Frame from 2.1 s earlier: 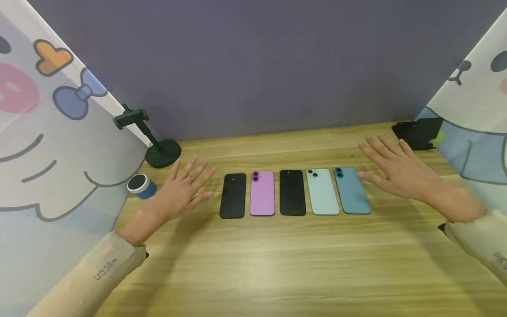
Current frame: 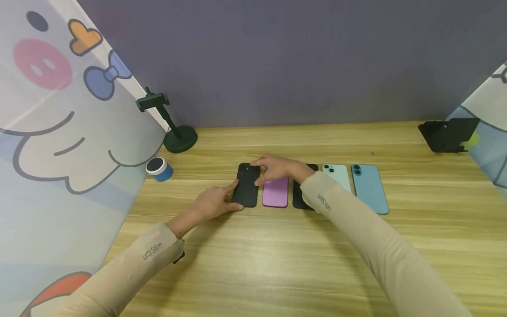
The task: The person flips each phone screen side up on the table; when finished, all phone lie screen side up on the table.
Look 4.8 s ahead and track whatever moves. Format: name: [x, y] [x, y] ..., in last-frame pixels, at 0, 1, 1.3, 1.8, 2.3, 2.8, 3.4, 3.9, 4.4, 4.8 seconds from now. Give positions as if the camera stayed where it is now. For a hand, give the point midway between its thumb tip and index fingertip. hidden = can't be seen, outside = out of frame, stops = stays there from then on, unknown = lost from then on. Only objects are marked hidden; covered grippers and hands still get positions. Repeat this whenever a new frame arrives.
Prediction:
left hand: [239, 195] [239, 194] [239, 194] [239, 195] [238, 195] [238, 195] [239, 196] [251, 196] [255, 196] [251, 194]

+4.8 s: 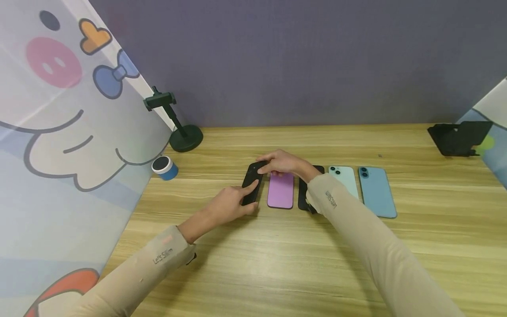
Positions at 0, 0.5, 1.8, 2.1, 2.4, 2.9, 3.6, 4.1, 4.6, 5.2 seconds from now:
black phone: [253, 183] [250, 180] [244, 168] [245, 172] [247, 173] [248, 175] [249, 178] [249, 180] [250, 182] [252, 183]
left hand: [256, 194] [248, 189] [228, 172] [231, 177] [233, 179] [236, 182] [238, 186] [239, 188] [242, 192] [244, 192]
right hand: [255, 166] [254, 158] [253, 155] [253, 158] [254, 159] [255, 160] [254, 163] [253, 166] [254, 168] [257, 169]

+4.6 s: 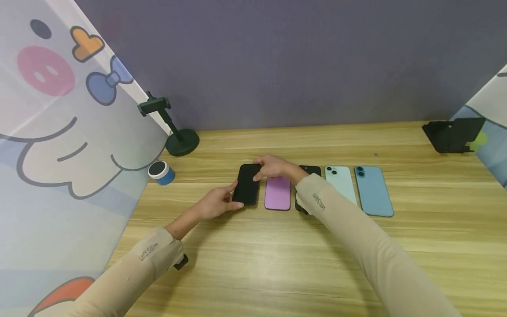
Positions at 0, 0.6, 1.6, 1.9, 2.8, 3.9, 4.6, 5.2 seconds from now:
left hand: [239, 194] [240, 195] [240, 196] [240, 196] [265, 194] [268, 197] stops
right hand: [251, 170] [253, 172] [254, 172] [254, 172] [286, 171] [284, 174] [283, 171] [283, 169]

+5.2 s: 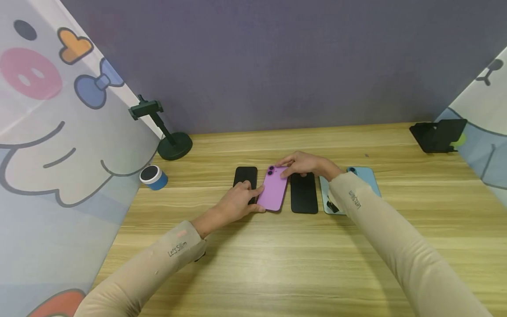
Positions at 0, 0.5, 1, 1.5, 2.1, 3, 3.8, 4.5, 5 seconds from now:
pink phone: [273, 188] [274, 188] [272, 185] [273, 185] [273, 183] [268, 178] [268, 168] [269, 172] [270, 179]
left hand: [263, 200] [263, 201] [264, 199] [274, 197] [279, 196] [261, 180] [256, 173] [258, 179] [262, 187]
right hand: [277, 171] [278, 171] [276, 169] [276, 169] [276, 168] [276, 157] [277, 152] [275, 157] [275, 164]

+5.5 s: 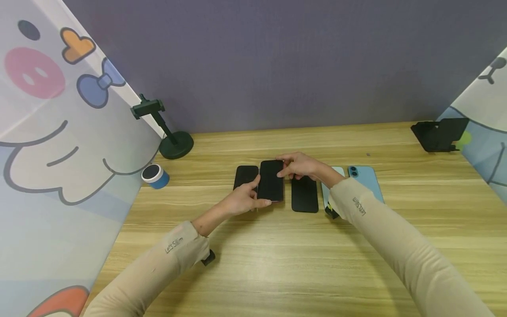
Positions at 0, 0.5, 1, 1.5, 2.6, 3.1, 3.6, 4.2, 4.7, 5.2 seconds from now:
left hand: [265, 189] [264, 192] [265, 194] [266, 194] [268, 199] [266, 199] [266, 198] [267, 198] [292, 196] [300, 201]
right hand: [275, 165] [275, 169] [275, 169] [276, 170] [276, 170] [276, 169] [275, 170] [275, 169] [298, 165] [311, 167]

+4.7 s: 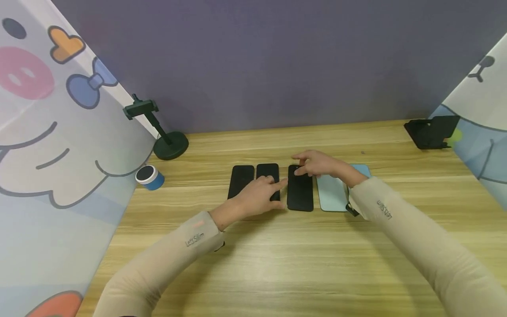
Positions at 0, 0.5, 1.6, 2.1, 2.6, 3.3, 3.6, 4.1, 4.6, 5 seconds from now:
right hand: [294, 164] [306, 166] [304, 170] [301, 168] stops

